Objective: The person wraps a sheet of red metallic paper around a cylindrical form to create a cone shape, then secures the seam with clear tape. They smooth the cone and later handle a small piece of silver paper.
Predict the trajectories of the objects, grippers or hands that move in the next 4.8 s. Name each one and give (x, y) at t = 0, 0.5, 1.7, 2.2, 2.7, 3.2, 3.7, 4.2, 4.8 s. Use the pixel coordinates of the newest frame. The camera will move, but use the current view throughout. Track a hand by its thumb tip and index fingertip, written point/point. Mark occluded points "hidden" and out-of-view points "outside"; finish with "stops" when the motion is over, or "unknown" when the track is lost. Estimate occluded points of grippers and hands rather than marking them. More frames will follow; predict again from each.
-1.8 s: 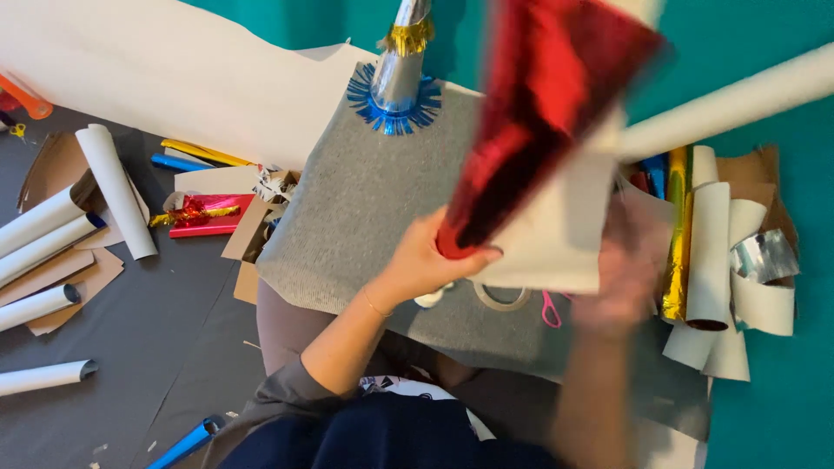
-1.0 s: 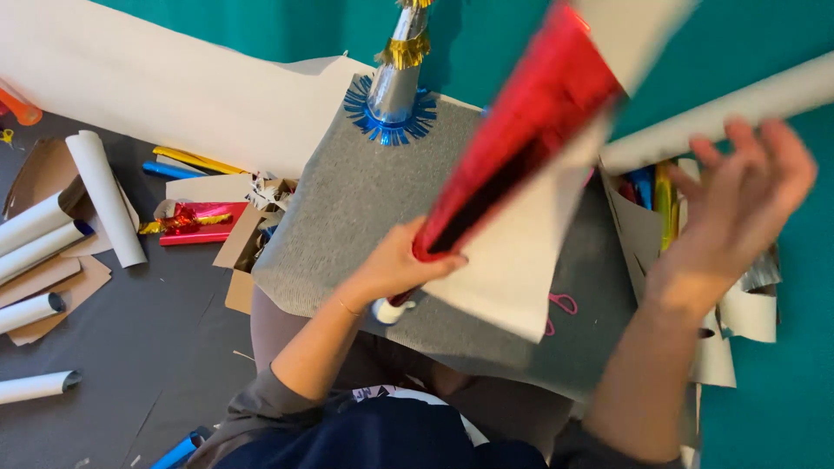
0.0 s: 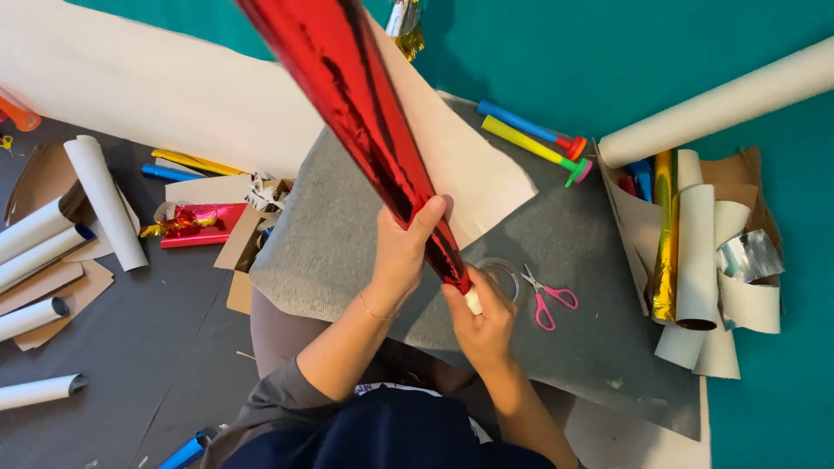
red metallic paper cone horn: (367, 130) (383, 130) (435, 152) (498, 115) (492, 123) (526, 143) (528, 141) (533, 141) (540, 146)
roll of clear tape: (495, 283) (495, 283) (495, 283) (531, 211) (510, 202) (508, 218) stops
left hand: (438, 203)/(426, 199) (446, 187)/(435, 198) (432, 184)/(462, 196) (495, 143)/(502, 162) (479, 166)/(490, 181) (497, 191)/(495, 202) (496, 190)/(494, 200) (498, 192)/(495, 201) (504, 197)/(500, 204)
right hand: (442, 281)/(454, 265) (440, 284)/(459, 254) (464, 276)/(467, 269) (556, 228)/(544, 223) (538, 217)/(523, 218) (523, 233)/(502, 236) stops

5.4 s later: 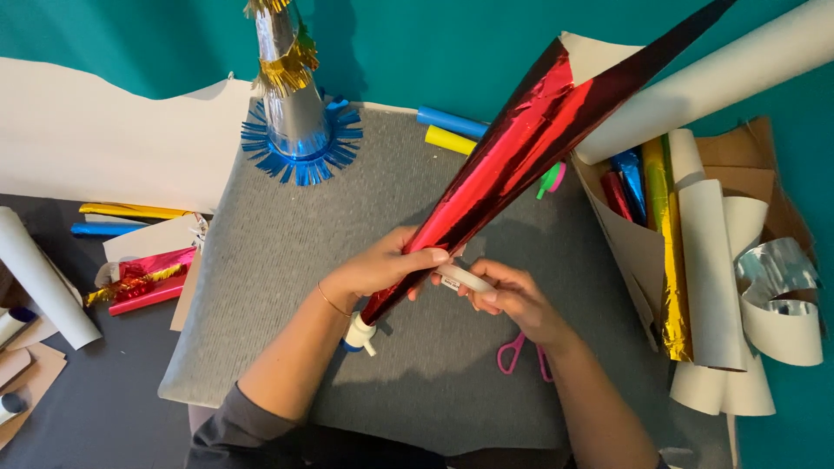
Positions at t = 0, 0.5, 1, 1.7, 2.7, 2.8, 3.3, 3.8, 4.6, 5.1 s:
red metallic paper cone horn: (487, 180) (470, 172) (475, 177) (469, 154) (506, 189) (503, 186) (491, 183) (499, 185) (476, 196) (501, 211)
roll of clear tape: (465, 280) (456, 278) (453, 276) (474, 239) (491, 251) (491, 249) (486, 244) (485, 252) (501, 257) (477, 308)
left hand: (451, 256)/(450, 264) (437, 243)/(439, 253) (446, 244)/(440, 255) (454, 236)/(436, 228) (474, 270)/(446, 231) (471, 269)/(446, 228) (471, 265)/(443, 226) (472, 269)/(449, 230) (492, 243)/(484, 265) (500, 283)/(485, 304)
right hand: (485, 295)/(461, 290) (475, 298)/(453, 292) (477, 291)/(451, 288) (476, 246)/(475, 239) (484, 253)/(485, 253) (486, 254)/(484, 256) (478, 255)/(478, 249) (486, 256)/(485, 257) (524, 248)/(521, 249) (498, 269)/(499, 268)

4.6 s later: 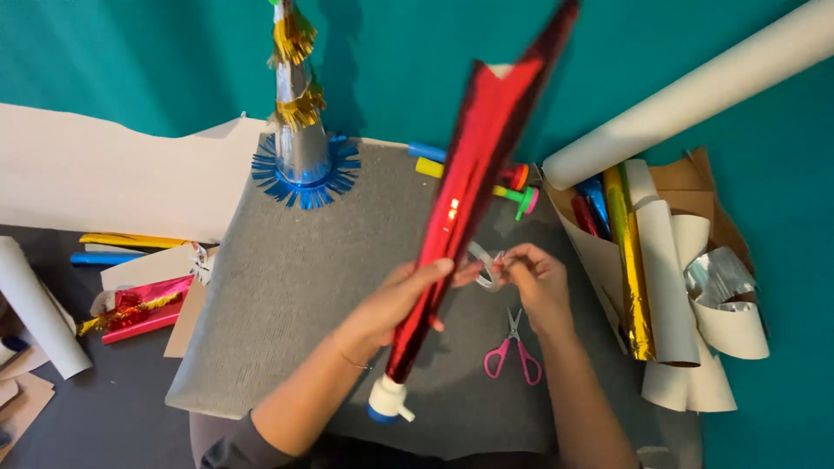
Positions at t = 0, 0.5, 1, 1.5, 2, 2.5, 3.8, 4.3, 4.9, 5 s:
red metallic paper cone horn: (459, 208) (480, 220) (433, 226) (435, 233) (449, 260) (428, 236) (401, 261) (424, 281) (433, 287) (433, 289)
roll of clear tape: (483, 266) (465, 327) (467, 359) (448, 417) outside (445, 406) outside stops
pink-handled scissors: (513, 347) (513, 347) (513, 347) (512, 349) (496, 363) (489, 348) (492, 360) stops
left hand: (473, 245)/(468, 268) (480, 280)/(469, 302) (438, 264)/(449, 288) (445, 275)/(436, 292) (439, 301)/(435, 322) (432, 273)/(439, 282) (418, 294)/(415, 331) (405, 298)/(441, 328) (416, 301)/(444, 337) (416, 302)/(445, 339)
right hand: (506, 261)/(502, 261) (482, 278)/(483, 277) (520, 336)/(524, 344) (520, 372)/(524, 350) (505, 391)/(485, 339) (491, 358)/(468, 336) (461, 320)/(467, 313) (448, 329)/(463, 321) (436, 330)/(450, 321) (438, 332)/(451, 324)

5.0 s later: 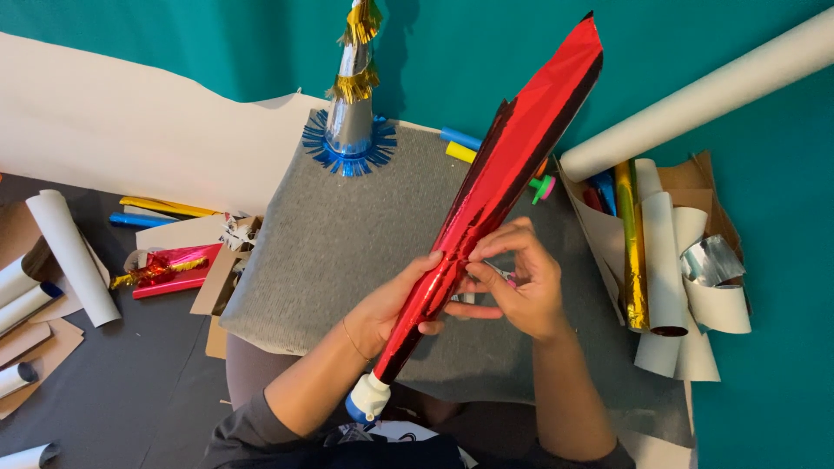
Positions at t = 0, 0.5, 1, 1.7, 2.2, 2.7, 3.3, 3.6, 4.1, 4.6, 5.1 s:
red metallic paper cone horn: (467, 229) (473, 234) (475, 239) (483, 248) (481, 236) (515, 275) (454, 285) (472, 266) (464, 262) (452, 261) (452, 274)
left hand: (452, 237)/(472, 273) (447, 246)/(477, 280) (453, 245)/(483, 281) (463, 261)/(486, 292) (461, 262)/(476, 296) (451, 338)/(440, 274) (443, 313)/(452, 254) (464, 311)/(455, 267) (467, 340)/(447, 195) (435, 279)/(449, 187) (462, 334)/(468, 197)
right hand: (468, 263)/(480, 256) (471, 261)/(491, 256) (476, 258)/(495, 233) (480, 242)/(512, 233) (490, 295)/(511, 236) (502, 306)/(546, 222) (440, 338)/(456, 233) (438, 316)/(485, 212) (485, 287)/(507, 191) (457, 300)/(487, 235) (461, 314)/(473, 292)

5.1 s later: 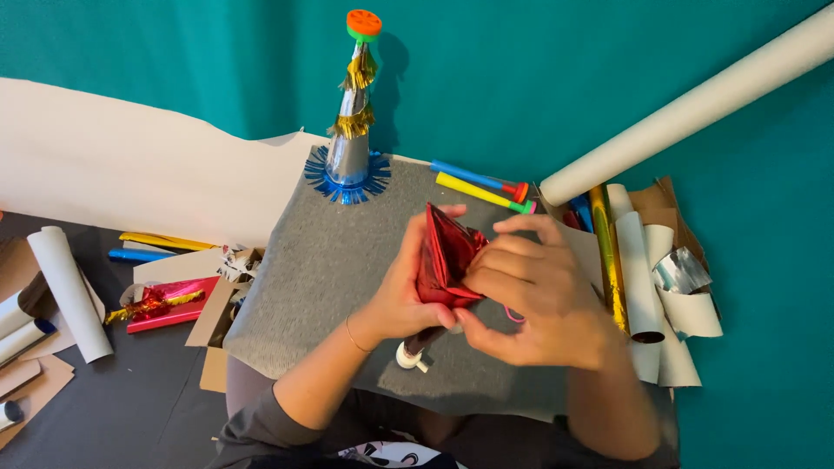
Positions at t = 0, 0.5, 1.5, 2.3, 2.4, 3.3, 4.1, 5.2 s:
red metallic paper cone horn: (443, 274) (459, 301) (407, 278) (395, 266) (386, 265) (412, 237) (359, 324) (324, 308)
left hand: (454, 323)/(455, 211) (484, 349)/(485, 254) (467, 290)/(434, 222) (472, 264)/(475, 255) (469, 255)/(472, 242) (467, 345)/(449, 309) (423, 332)/(409, 320) (419, 348)/(379, 309)
right hand: (452, 308)/(462, 289) (473, 356)/(504, 340) (530, 299)/(539, 270) (489, 317)/(468, 287) (484, 303)/(485, 271) (531, 280)/(535, 265) (457, 385)/(455, 380) (441, 378)/(433, 374)

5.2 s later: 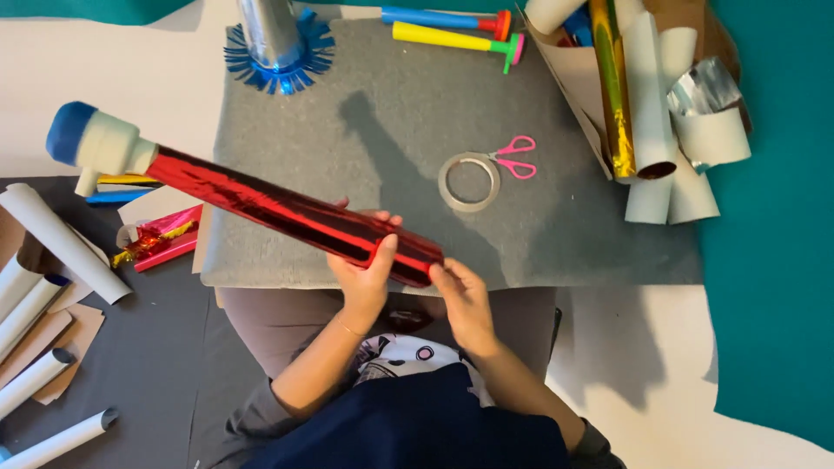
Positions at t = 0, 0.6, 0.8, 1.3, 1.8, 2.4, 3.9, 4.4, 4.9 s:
red metallic paper cone horn: (280, 211) (216, 265) (208, 254) (211, 237) (217, 224) (321, 183) (330, 156) (311, 87) (395, 42)
left hand: (397, 235)/(344, 202) (302, 270)/(273, 237) (291, 263)/(261, 231) (292, 253)/(271, 221) (296, 237)/(275, 212) (399, 203)/(369, 188) (370, 161)/(359, 157) (387, 135)/(332, 109) (431, 100)/(399, 77)
right hand: (428, 262)/(421, 260) (514, 252)/(510, 235) (510, 250)/(504, 232) (508, 258)/(505, 236) (505, 249)/(506, 234) (446, 249)/(428, 228) (419, 240)/(407, 233) (460, 219)/(446, 201) (468, 215)/(459, 208)

